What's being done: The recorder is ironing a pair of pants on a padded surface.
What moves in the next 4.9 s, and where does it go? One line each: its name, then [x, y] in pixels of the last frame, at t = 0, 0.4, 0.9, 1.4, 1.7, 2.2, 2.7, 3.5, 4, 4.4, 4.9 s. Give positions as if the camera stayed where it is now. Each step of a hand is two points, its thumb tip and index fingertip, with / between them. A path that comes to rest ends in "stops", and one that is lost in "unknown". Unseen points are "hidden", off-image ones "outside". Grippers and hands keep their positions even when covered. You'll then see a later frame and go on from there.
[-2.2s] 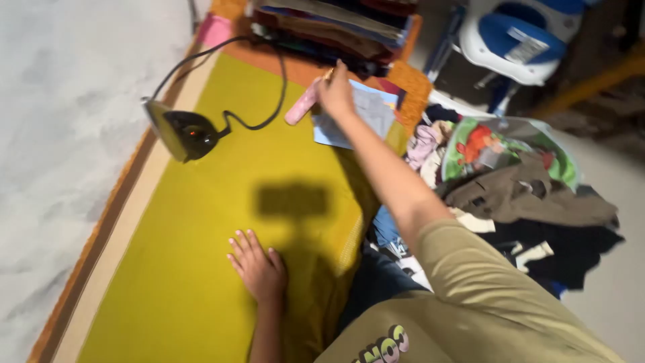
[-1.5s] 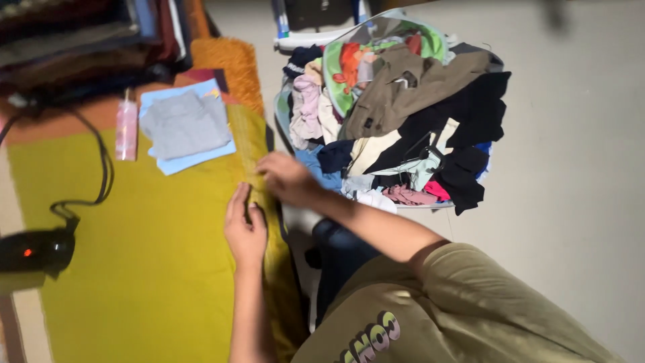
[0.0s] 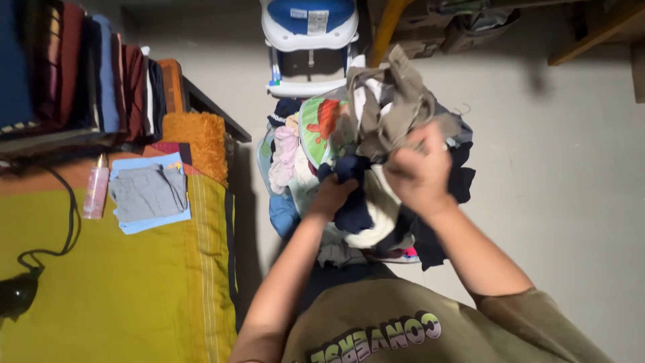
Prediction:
khaki pants: [395, 106] [364, 123] [351, 158] [343, 153] [339, 148] [353, 141] [357, 134] [357, 157] [333, 180] [226, 162] outside
wire hanger: hidden hidden hidden hidden hidden hidden hidden [420, 170] [392, 87] [318, 110] [158, 160]
navy and cream garment: [361, 202] [344, 198] [271, 194] stops
left hand: [357, 185]/[358, 182] [337, 224]/[329, 211] [293, 136]/[304, 134] [314, 153]/[309, 143] [301, 154]/[302, 135] [314, 150]/[306, 127] [325, 178]/[302, 149] [351, 152]/[313, 116] [288, 172]/[303, 170] [109, 164]/[142, 129] outside
right hand: [388, 165]/[395, 162] [390, 119]/[397, 112] [378, 201]/[387, 194] [313, 161]/[325, 160] [330, 185]/[323, 164] [318, 159]/[321, 146] [322, 141]/[319, 142] [351, 138]/[362, 144] [420, 123]/[415, 115] [318, 148]/[326, 117] [136, 217]/[115, 199]

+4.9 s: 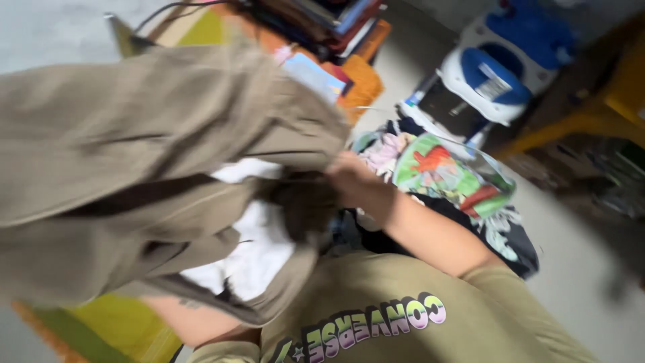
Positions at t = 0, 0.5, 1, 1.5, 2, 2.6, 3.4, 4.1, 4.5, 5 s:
khaki pants: [171, 171] [115, 224] [108, 227] [61, 199] [25, 210] outside [106, 219] [36, 266] [45, 248] [63, 304]
wire hanger: [358, 126] [286, 124] [270, 83] stops
left hand: outside/[5, 203] outside/[35, 190] [17, 192]/[41, 170] outside outside outside outside outside [5, 244]/outside outside
right hand: [310, 166]/[299, 149] [298, 77]/[293, 94] [139, 164]/[118, 131] [56, 72]/[46, 66] [15, 114]/outside [143, 61]/[148, 51] [214, 102]/[190, 101] [141, 109]/[144, 121] [39, 172]/[55, 157] [142, 262]/[131, 218]

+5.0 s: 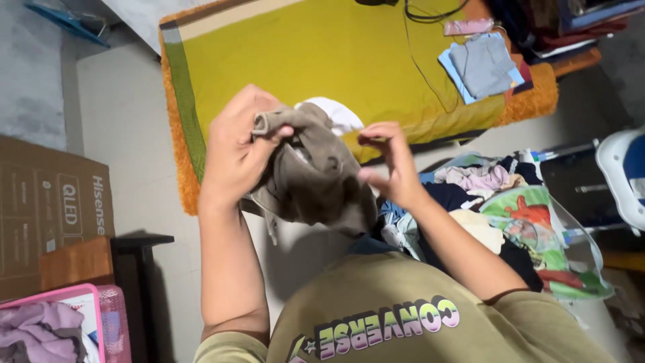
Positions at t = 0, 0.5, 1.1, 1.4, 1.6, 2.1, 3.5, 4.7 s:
khaki pants: [317, 171] [338, 178] [346, 210] [333, 203] [335, 195] [348, 176] [259, 131] [184, 132]
left hand: [293, 125]/[290, 116] [286, 157]/[315, 163] [342, 168]/[328, 188] [364, 192]/[337, 209] [395, 218]/[371, 224] [340, 154]/[329, 121] [163, 74]/[104, 56] outside
right hand: [355, 172]/[365, 130] [383, 151]/[382, 136] [374, 186]/[360, 163] [361, 214]/[351, 206] [359, 213]/[349, 206] [382, 162]/[371, 164] [344, 151]/[344, 116] [422, 83]/[420, 86]

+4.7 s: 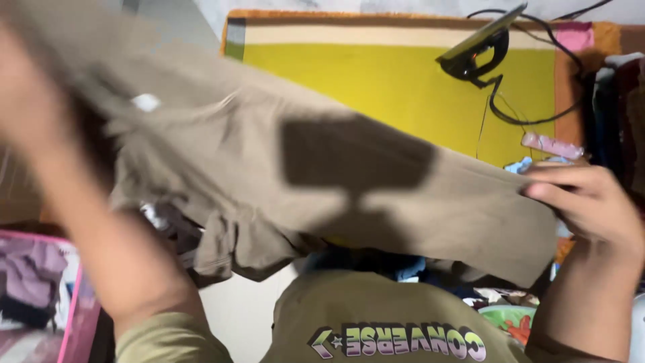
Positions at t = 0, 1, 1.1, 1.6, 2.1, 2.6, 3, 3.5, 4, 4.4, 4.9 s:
khaki pants: [272, 166] [307, 143] [304, 149] [305, 143] [319, 156] [322, 160] [311, 167] [313, 168] [337, 165] [326, 164] [326, 164]
wire hanger: [504, 126] [504, 126] [504, 126] [504, 126] [504, 126] [504, 126] [504, 126] [504, 126] [504, 126] [496, 155] [633, 144]
left hand: [26, 43]/[16, 17] [263, 95]/[258, 82] [245, 91]/[247, 74] [375, 211]/[375, 205] [420, 218]/[414, 213] [430, 224]/[436, 221] [432, 225]/[422, 245] [409, 228]/[408, 233] [369, 201]/[366, 201] [373, 207]/[368, 209] [402, 219]/[390, 216]
right hand: [531, 191]/[526, 190] [446, 150]/[462, 145] [443, 158]/[460, 151] [459, 164]/[471, 167] [459, 176]/[467, 174] [483, 162]/[485, 168] [461, 173]/[472, 172] [466, 168]/[470, 172] [488, 171]/[502, 172] [540, 171]/[557, 168] outside

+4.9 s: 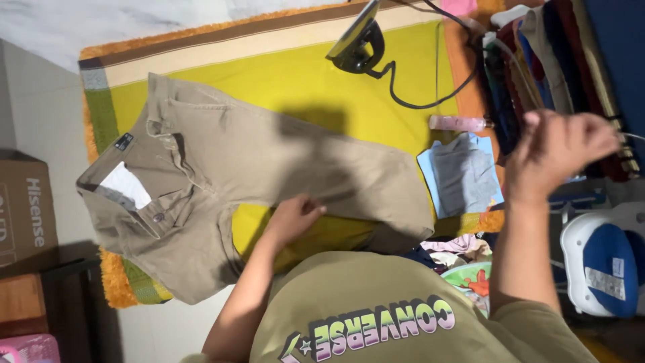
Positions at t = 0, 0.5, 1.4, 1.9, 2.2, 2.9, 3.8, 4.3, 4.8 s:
khaki pants: [242, 171] [242, 171] [242, 171] [230, 164] [236, 169] [228, 163] [244, 183] stops
wire hanger: [514, 91] [392, 182] [130, 34] [108, 10] outside [98, 29] [106, 58] stops
left hand: [323, 210]/[314, 210] [329, 199]/[336, 177] [60, 61]/[43, 42] [153, 103]/[142, 96] [169, 109]/[165, 107] [178, 111]/[175, 120] [181, 145]/[160, 120] [299, 154]/[276, 127] [370, 214]/[359, 177]
right hand: [530, 128]/[530, 130] [383, 177]/[382, 167] [207, 21]/[198, 25] [191, 2]/[187, 9] [171, 3]/[171, 16] [189, 34]/[186, 40] [224, 159]/[210, 125] [351, 171]/[363, 139] [415, 88]/[447, 59]

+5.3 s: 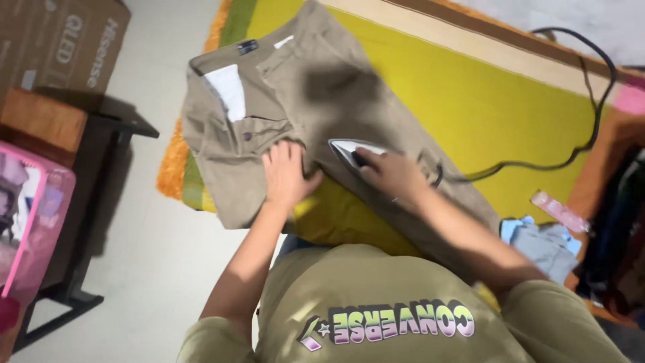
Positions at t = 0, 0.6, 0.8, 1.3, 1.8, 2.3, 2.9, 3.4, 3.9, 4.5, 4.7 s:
khaki pants: [307, 126] [302, 136] [295, 137] [294, 133] [306, 145] [296, 136] [292, 129] [305, 136] stops
black and silver clothes iron: [368, 161] [338, 163] [318, 137] [288, 80] [290, 100] [303, 113] [311, 70] [315, 47] [297, 44] [317, 74] [345, 147]
left hand: [315, 173]/[302, 148] [287, 127]/[277, 121] [273, 64]/[247, 58] [252, 68]/[250, 65] [279, 52]/[278, 43] [251, 25]/[243, 7] [256, 40]/[254, 30] [266, 33]/[261, 30] [284, 76]/[267, 48] [276, 73]/[256, 46] [277, 74]/[257, 47]
right hand: [366, 168]/[363, 146] [332, 166]/[333, 148] [309, 135]/[314, 115] [274, 80]/[278, 59] [274, 99]/[275, 76] [293, 105]/[297, 88] [302, 62]/[325, 53] [303, 33]/[326, 30] [282, 33]/[301, 16] [305, 59]/[324, 42] [332, 139]/[356, 134]

